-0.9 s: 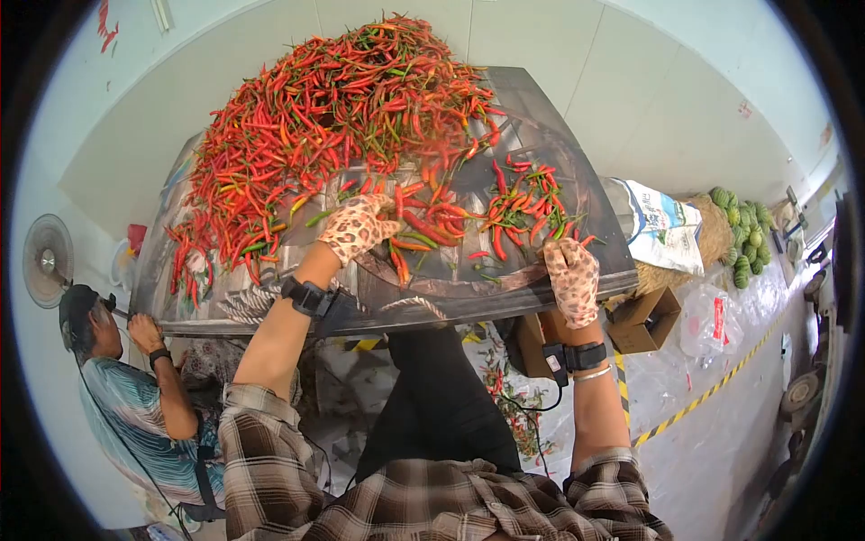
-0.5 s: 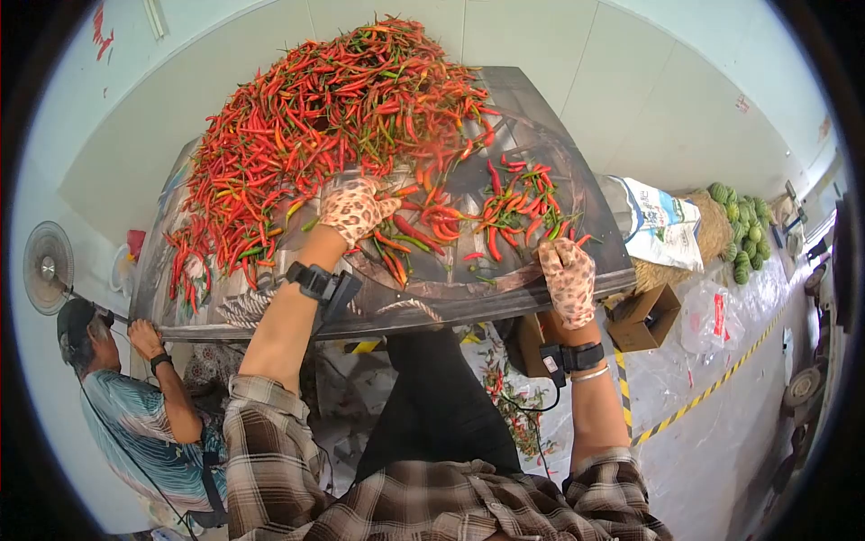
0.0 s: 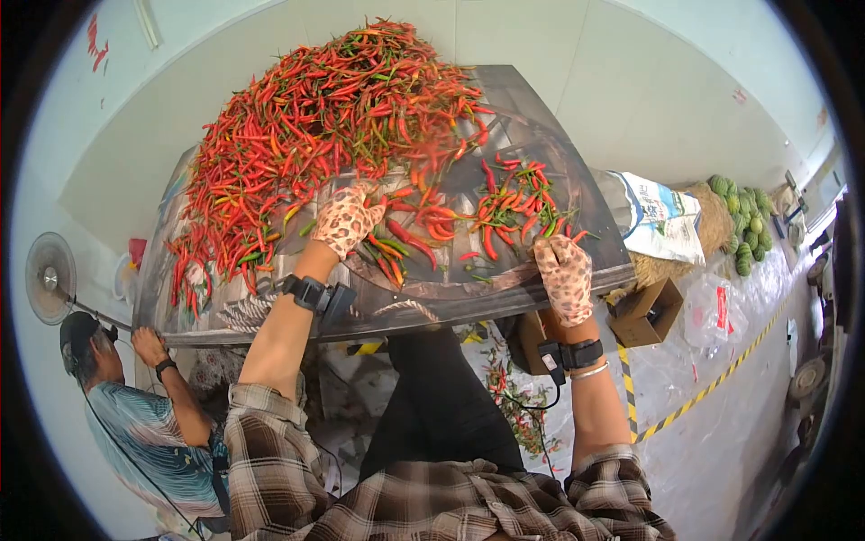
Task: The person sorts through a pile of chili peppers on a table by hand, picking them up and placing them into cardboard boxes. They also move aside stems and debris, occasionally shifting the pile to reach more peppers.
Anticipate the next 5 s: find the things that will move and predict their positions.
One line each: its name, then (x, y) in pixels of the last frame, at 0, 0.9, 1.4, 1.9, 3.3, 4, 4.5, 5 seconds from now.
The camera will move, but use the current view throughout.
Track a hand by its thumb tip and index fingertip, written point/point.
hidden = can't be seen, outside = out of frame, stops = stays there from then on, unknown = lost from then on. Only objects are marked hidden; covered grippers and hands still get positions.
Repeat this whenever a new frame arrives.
small bunch of chili peppers: hidden (417, 175) (419, 178) (387, 171) (417, 165) (313, 210) (314, 224) (337, 216)
left hand: (385, 211)/(369, 189) (430, 173)/(402, 159) (427, 192)/(404, 174) (392, 175)/(390, 184) (436, 179)/(409, 175) (317, 218)/(326, 213) (329, 235)/(330, 239) (347, 228)/(338, 228)

